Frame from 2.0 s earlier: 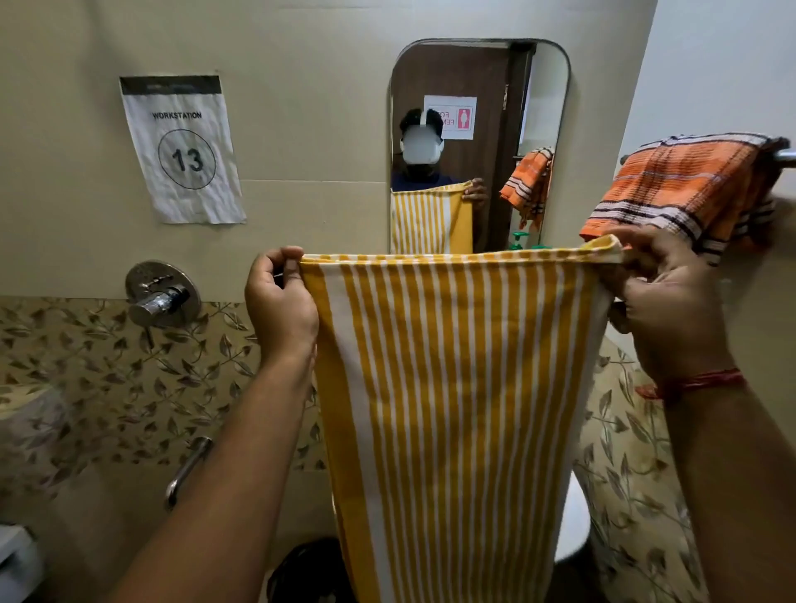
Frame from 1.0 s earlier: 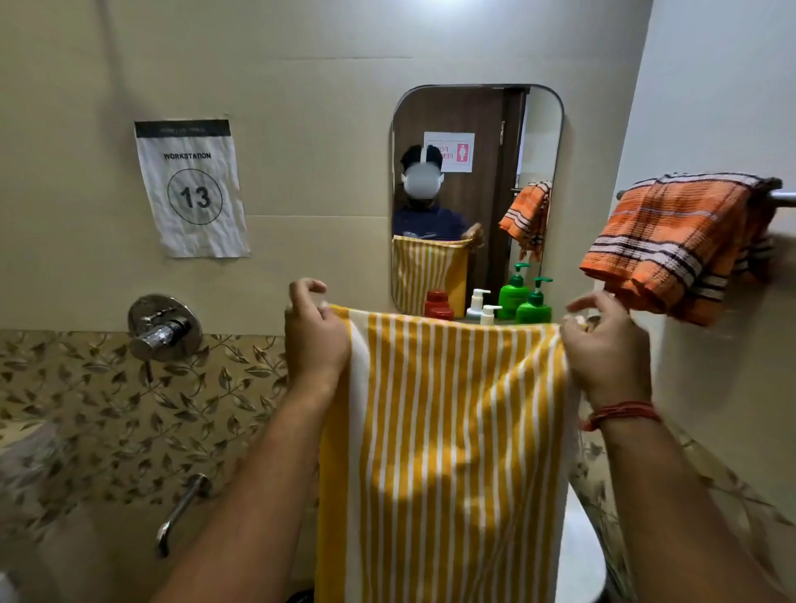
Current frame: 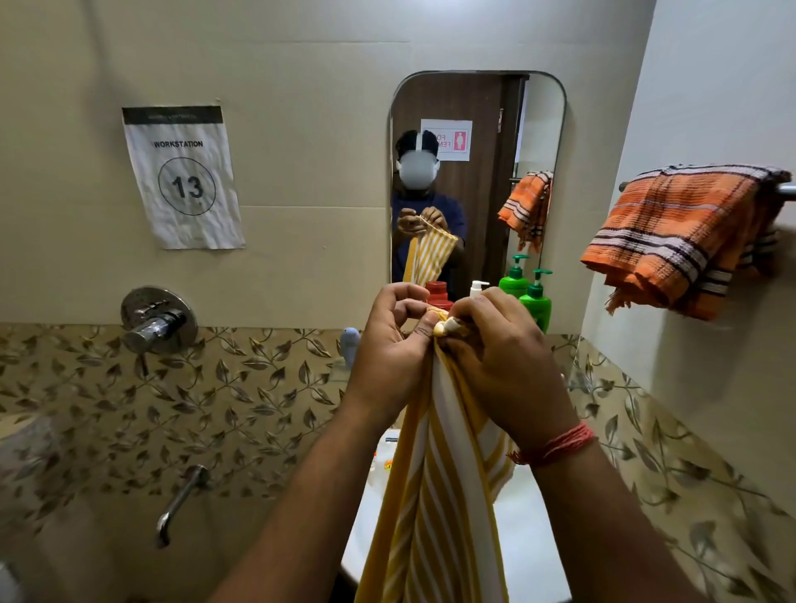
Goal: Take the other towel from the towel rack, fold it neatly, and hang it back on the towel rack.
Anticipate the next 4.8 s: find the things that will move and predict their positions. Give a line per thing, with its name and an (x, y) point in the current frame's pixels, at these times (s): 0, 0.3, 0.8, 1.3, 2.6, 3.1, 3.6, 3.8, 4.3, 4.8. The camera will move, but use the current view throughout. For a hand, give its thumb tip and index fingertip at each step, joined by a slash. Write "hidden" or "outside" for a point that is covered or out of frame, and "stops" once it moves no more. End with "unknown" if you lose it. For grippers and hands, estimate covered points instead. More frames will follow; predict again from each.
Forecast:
yellow and white striped towel: (438, 485) (453, 489) (481, 513) (496, 486) (471, 451) (483, 439) (465, 454) (470, 470) (473, 459) (460, 451)
left hand: (433, 312)/(427, 294) (451, 321)/(444, 305) (485, 341)/(479, 323) (463, 337)/(464, 321) (413, 316)/(405, 289) (446, 344)/(448, 326) (453, 331)/(444, 324) (446, 411)/(447, 382) (450, 392)/(447, 364) (447, 350)/(441, 328)
right hand: (445, 331)/(451, 315) (463, 340)/(464, 328) (472, 402)/(461, 385) (467, 342)/(476, 325) (523, 325)/(531, 310) (530, 289)/(537, 273) (516, 368)/(507, 345) (525, 341)/(508, 333) (526, 344)/(518, 320) (507, 430)/(494, 380)

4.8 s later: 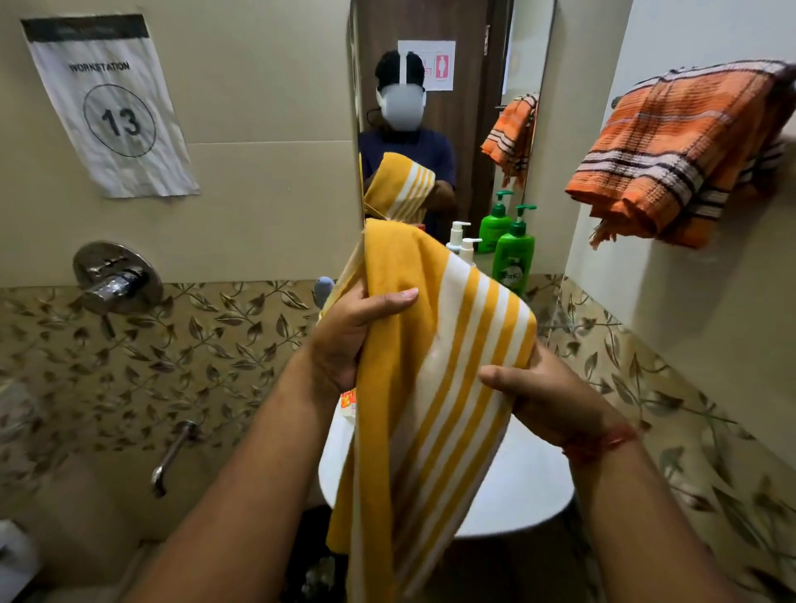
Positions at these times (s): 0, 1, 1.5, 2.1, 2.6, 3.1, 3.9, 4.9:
yellow and white striped towel: (429, 398) (421, 422) (417, 391) (405, 394) (430, 407) (480, 355) outside outside
left hand: (412, 293)/(408, 270) (392, 292)/(366, 247) (369, 306)/(346, 251) (355, 305)/(375, 268) (364, 268)/(347, 248) (420, 280)/(414, 257) (749, 72)/(767, 58) outside
right hand: (476, 374)/(466, 323) (466, 318)/(482, 265) (478, 288)/(482, 251) (475, 319)/(460, 298) (490, 285)/(504, 264) (538, 185)/(582, 164) outside outside

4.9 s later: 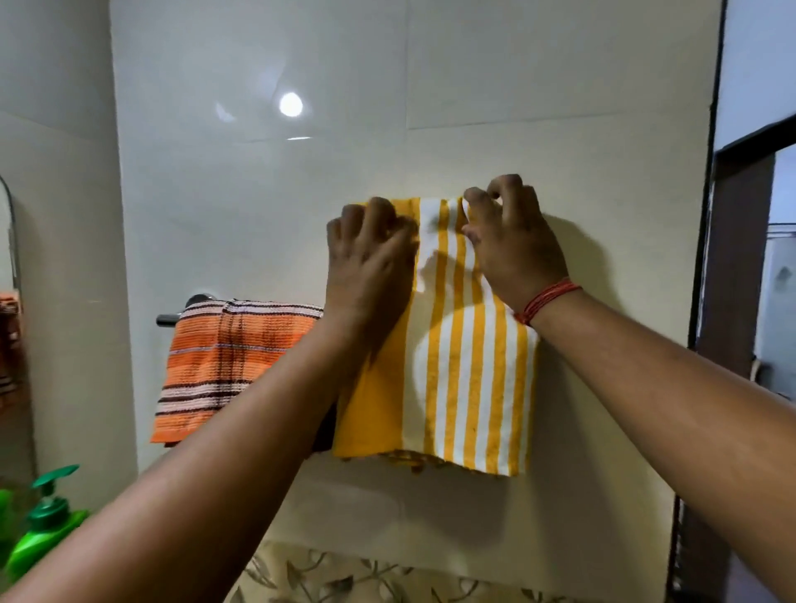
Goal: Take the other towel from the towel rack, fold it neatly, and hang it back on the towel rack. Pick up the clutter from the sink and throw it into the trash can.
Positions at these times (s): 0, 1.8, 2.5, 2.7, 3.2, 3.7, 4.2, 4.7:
yellow and white striped towel: (438, 342) (438, 402) (431, 400) (447, 408) stops
left hand: (410, 244)/(403, 225) (413, 379)/(410, 300) (379, 366)/(383, 295) (368, 354)/(361, 280) (191, 385)/(153, 305) outside outside unknown
right hand: (473, 225)/(476, 201) (411, 353)/(415, 336) (450, 358)/(460, 305) (464, 354)/(478, 288) (207, 385)/(233, 293) outside/(33, 474) outside outside

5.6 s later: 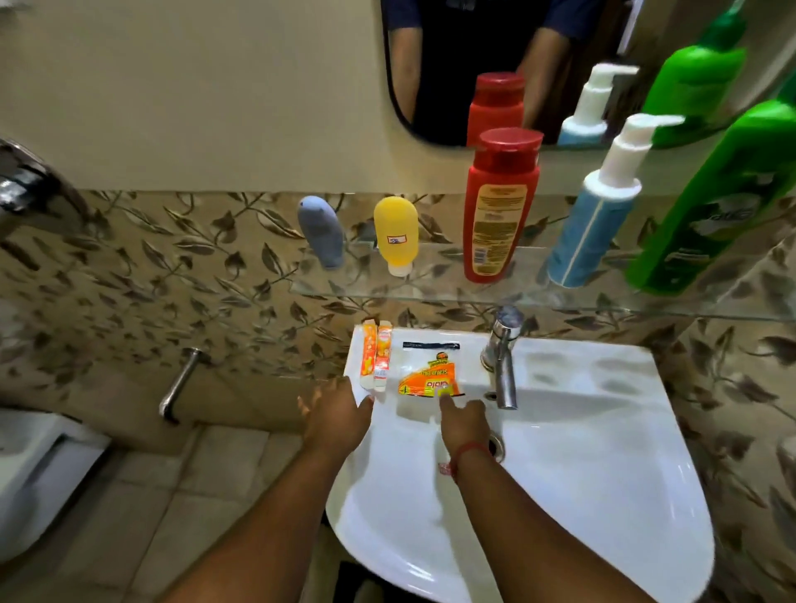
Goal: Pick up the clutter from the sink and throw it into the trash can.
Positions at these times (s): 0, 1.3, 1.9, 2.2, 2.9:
flattened orange and white carton: (376, 353) (331, 378) (217, 449) (273, 467) (296, 481)
orange and clear plastic pouch: (430, 372) (382, 379) (276, 446) (321, 472) (321, 471)
left hand: (367, 393)/(351, 383) (331, 390)/(328, 402) (205, 462)/(214, 470) (266, 481)/(270, 483) (301, 482)/(300, 489)
right hand: (443, 392)/(465, 404) (402, 389)/(399, 395) (290, 458)/(288, 461) (330, 480)/(331, 480) (327, 483)/(343, 493)

